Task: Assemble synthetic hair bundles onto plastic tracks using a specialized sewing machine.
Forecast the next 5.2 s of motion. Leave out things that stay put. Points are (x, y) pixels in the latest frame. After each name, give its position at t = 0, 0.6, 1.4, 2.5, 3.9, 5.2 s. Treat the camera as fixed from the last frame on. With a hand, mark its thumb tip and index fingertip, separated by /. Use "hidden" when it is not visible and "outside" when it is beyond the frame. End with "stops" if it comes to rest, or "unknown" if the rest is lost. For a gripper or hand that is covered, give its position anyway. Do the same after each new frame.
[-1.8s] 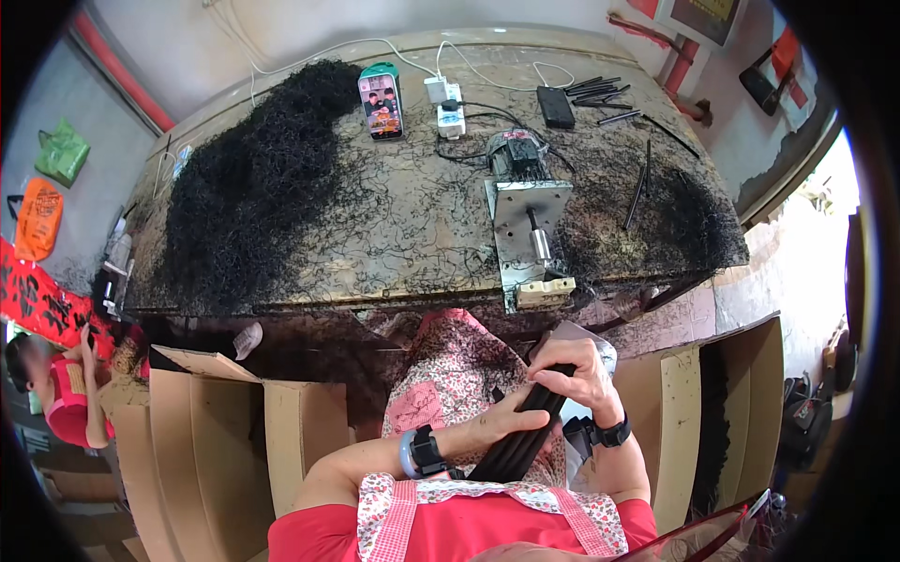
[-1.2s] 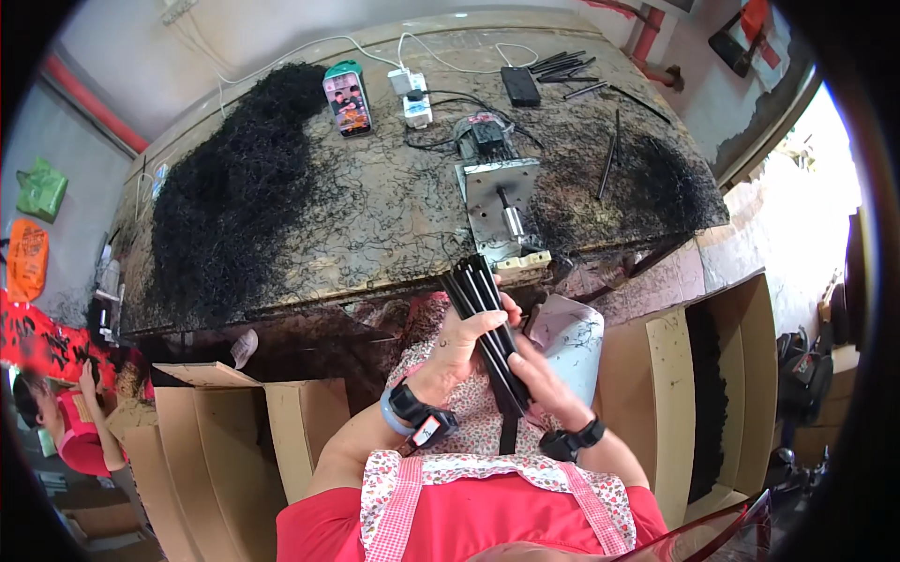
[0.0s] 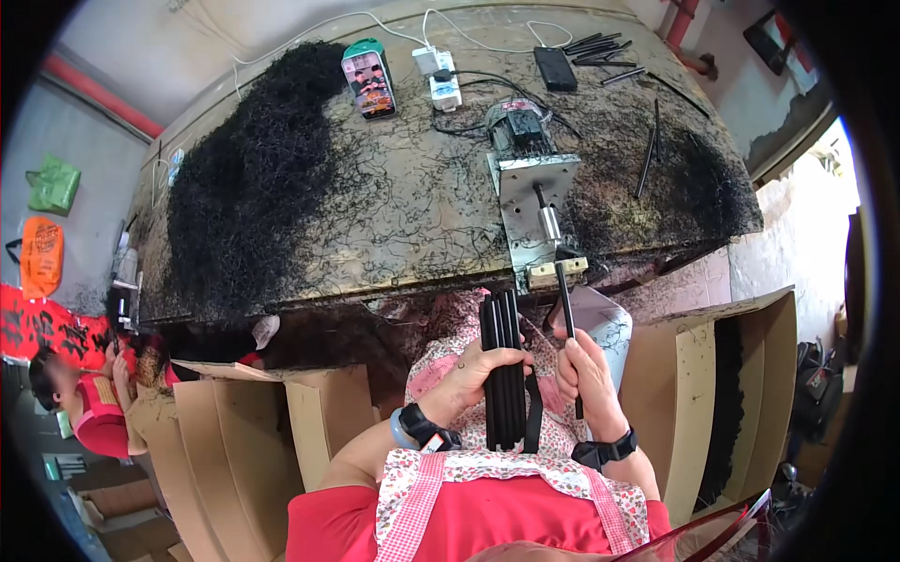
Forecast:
bundle of black plastic tubes: (503, 368) (535, 331) (515, 351) (526, 343) (539, 317) (543, 320)
left hand: (521, 351)/(521, 338) (553, 323)/(550, 304) (540, 341)/(535, 326) (545, 344)/(543, 328) (562, 314)/(557, 303) (569, 312)/(566, 306)
right hand: (571, 333)/(555, 330) (557, 356)/(558, 340) (560, 342)/(558, 323) (559, 355)/(560, 335) (562, 365)/(561, 338) (564, 371)/(565, 352)

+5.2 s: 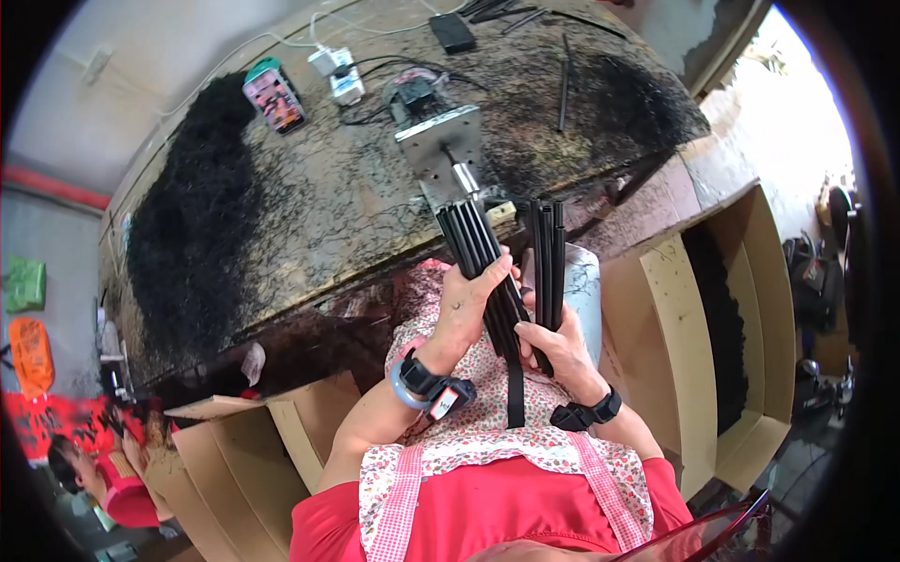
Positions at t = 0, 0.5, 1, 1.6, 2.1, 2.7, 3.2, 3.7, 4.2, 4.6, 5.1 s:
bundle of black plastic tubes: (487, 278) (487, 274) (486, 279) (496, 276) (528, 273) (531, 265) (534, 261) (544, 287) (509, 285) (532, 277) (543, 294)
left hand: (509, 262)/(508, 257) (510, 261)/(506, 256) (505, 256)/(503, 257) (509, 251)/(507, 252) (506, 256)/(503, 258) (508, 243)/(512, 252) (507, 240)/(507, 258) (513, 258)/(516, 272) (503, 249)/(512, 260) (506, 247)/(513, 262) (510, 263)/(518, 273)
right hand: (523, 324)/(521, 305) (519, 310)/(516, 282) (524, 314)/(521, 292) (526, 318)/(520, 292) (527, 317)/(526, 315) (525, 313)/(523, 302) (529, 311)/(527, 306) (522, 336)/(522, 310) (517, 340)/(514, 300) (524, 321)/(523, 281) (523, 342)/(526, 300)

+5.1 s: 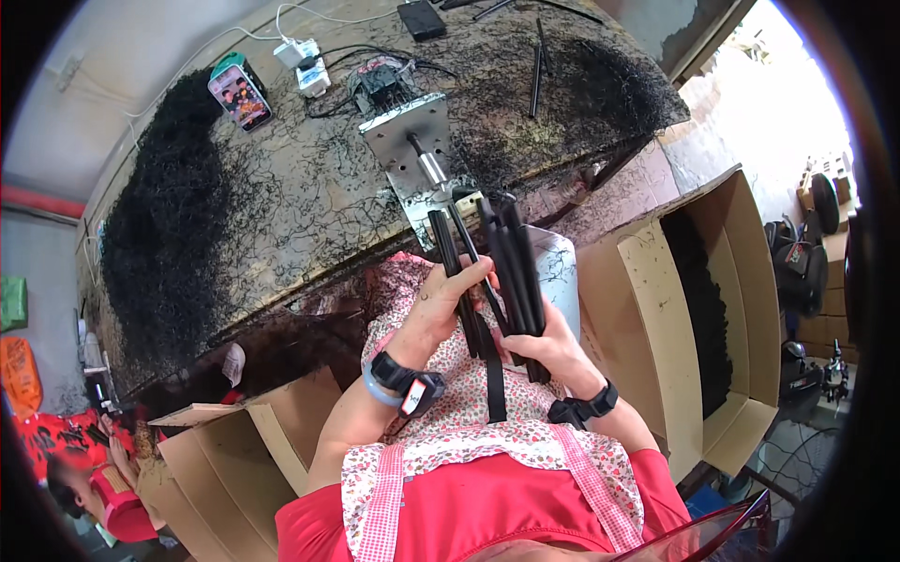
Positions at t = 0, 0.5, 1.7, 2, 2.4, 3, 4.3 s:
bundle of black plastic tubes: (517, 285) (507, 285) (505, 271) (496, 279) (515, 272) (525, 284) (481, 346)
left hand: (482, 255)/(491, 264) (474, 237)/(489, 248) (473, 232)/(487, 244) (474, 234)/(492, 249) (478, 236)/(491, 254) (483, 245)/(503, 258) (516, 323)/(523, 300)
right hand: (498, 336)/(500, 291) (495, 328)/(504, 275) (505, 327)/(495, 281) (498, 339)/(498, 293) (510, 331)/(505, 295) (513, 346)/(507, 297) (496, 298)/(468, 247)

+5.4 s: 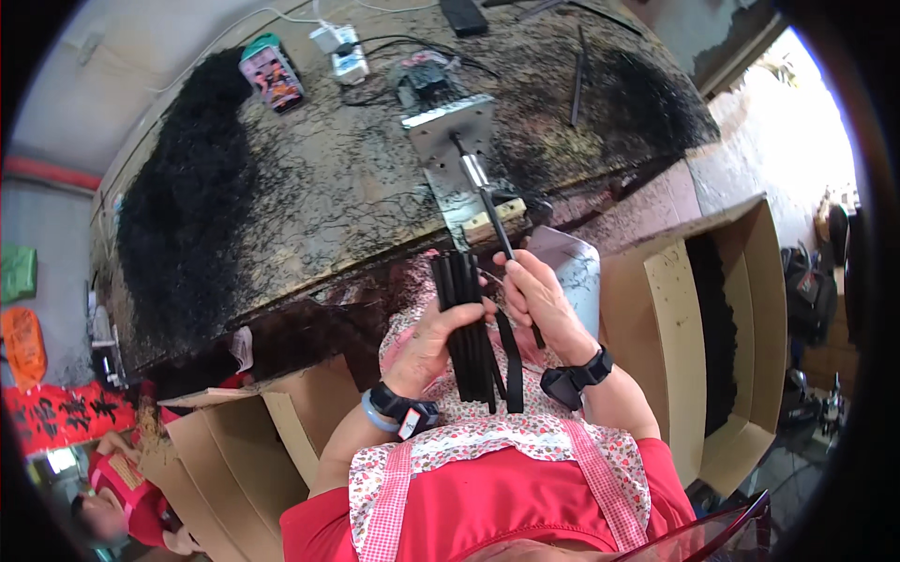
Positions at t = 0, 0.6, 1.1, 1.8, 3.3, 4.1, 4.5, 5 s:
bundle of black plastic tubes: (465, 326) (470, 298) (481, 322) (471, 299) (482, 301) (470, 291) (510, 288) (514, 296)
left hand: (483, 308)/(481, 283) (498, 284)/(491, 270) (500, 300)/(495, 285) (494, 287)/(492, 273) (500, 283)/(499, 268) (488, 272)/(489, 264) (514, 265)/(513, 257) (504, 294)/(506, 284)
right hand: (514, 262)/(496, 267) (516, 262)/(499, 264) (512, 290)/(505, 282) (511, 276)/(503, 262) (516, 305)/(515, 276) (503, 293)/(500, 263) (520, 314)/(517, 288) (518, 303)/(517, 288)

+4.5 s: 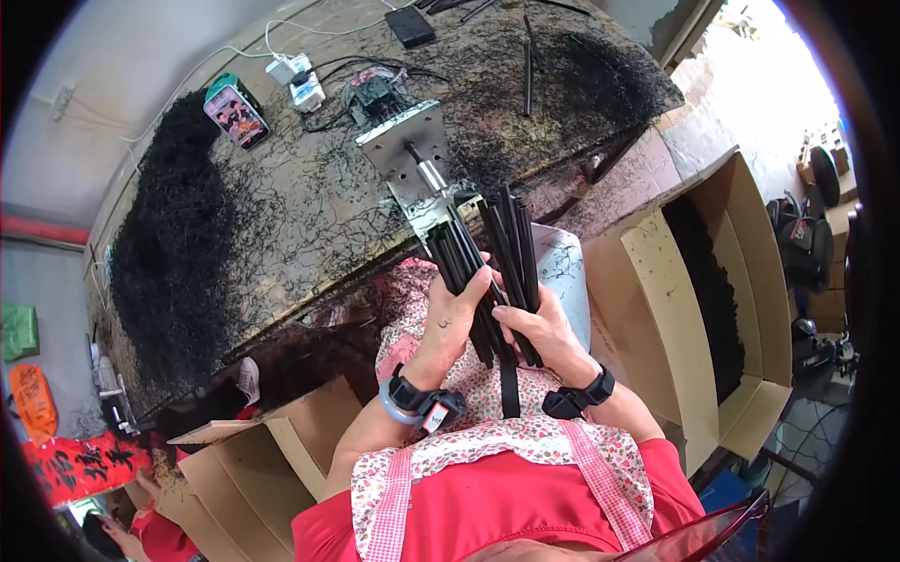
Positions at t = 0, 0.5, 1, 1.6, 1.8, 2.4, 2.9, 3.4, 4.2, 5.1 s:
bundle of black plastic tubes: (485, 285) (490, 292) (496, 281) (502, 272) (500, 261) (512, 282) (489, 285) (523, 268) (512, 283) (526, 283)
left hand: (485, 262)/(485, 255) (480, 293)/(481, 283) (482, 261)/(479, 248) (480, 250)/(487, 257) (476, 243)/(484, 254) (484, 250)/(490, 259) (476, 252)/(486, 257) (467, 237)/(482, 250) (488, 248)/(501, 262) (485, 246)/(497, 264)
right hand: (497, 309)/(492, 285) (494, 298)/(492, 284) (496, 318)/(489, 296) (499, 306)/(494, 281) (502, 299)/(497, 280) (513, 321)/(503, 300) (506, 333)/(500, 299) (507, 323)/(505, 286) (516, 333)/(513, 309) (511, 338)/(508, 293)

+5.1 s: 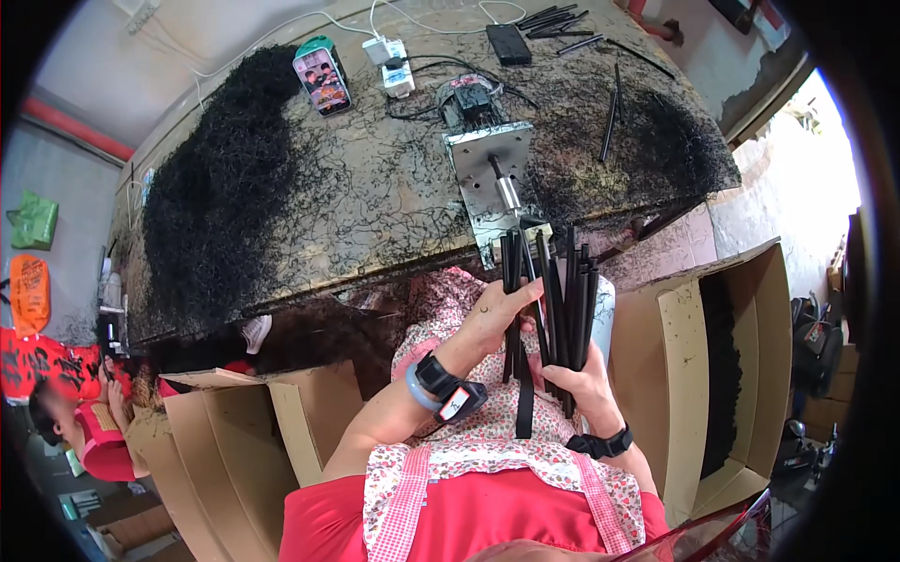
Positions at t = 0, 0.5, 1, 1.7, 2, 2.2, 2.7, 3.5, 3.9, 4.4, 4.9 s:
bundle of black plastic tubes: (568, 316) (562, 310) (572, 303) (579, 319) (570, 303) (573, 312) (559, 318) (593, 347) (541, 330) (553, 374) (452, 321)
left hand: (541, 271)/(545, 291) (535, 255)/(546, 267) (539, 258)/(545, 277) (540, 274)/(548, 295) (538, 260)/(545, 277) (528, 255)/(544, 275) (535, 270)/(553, 276) (451, 298)/(467, 307) (526, 343)/(534, 313) (577, 385)/(580, 359) (454, 303)/(466, 288)
right hand: (542, 364)/(548, 321) (540, 354)/(550, 314) (551, 357)/(550, 320) (551, 372)/(556, 345) (548, 355)/(551, 330) (541, 363)/(552, 330) (541, 372)/(551, 333) (567, 402)/(569, 366) (530, 399)/(520, 361) (596, 319)/(578, 271) (591, 282)/(560, 278)

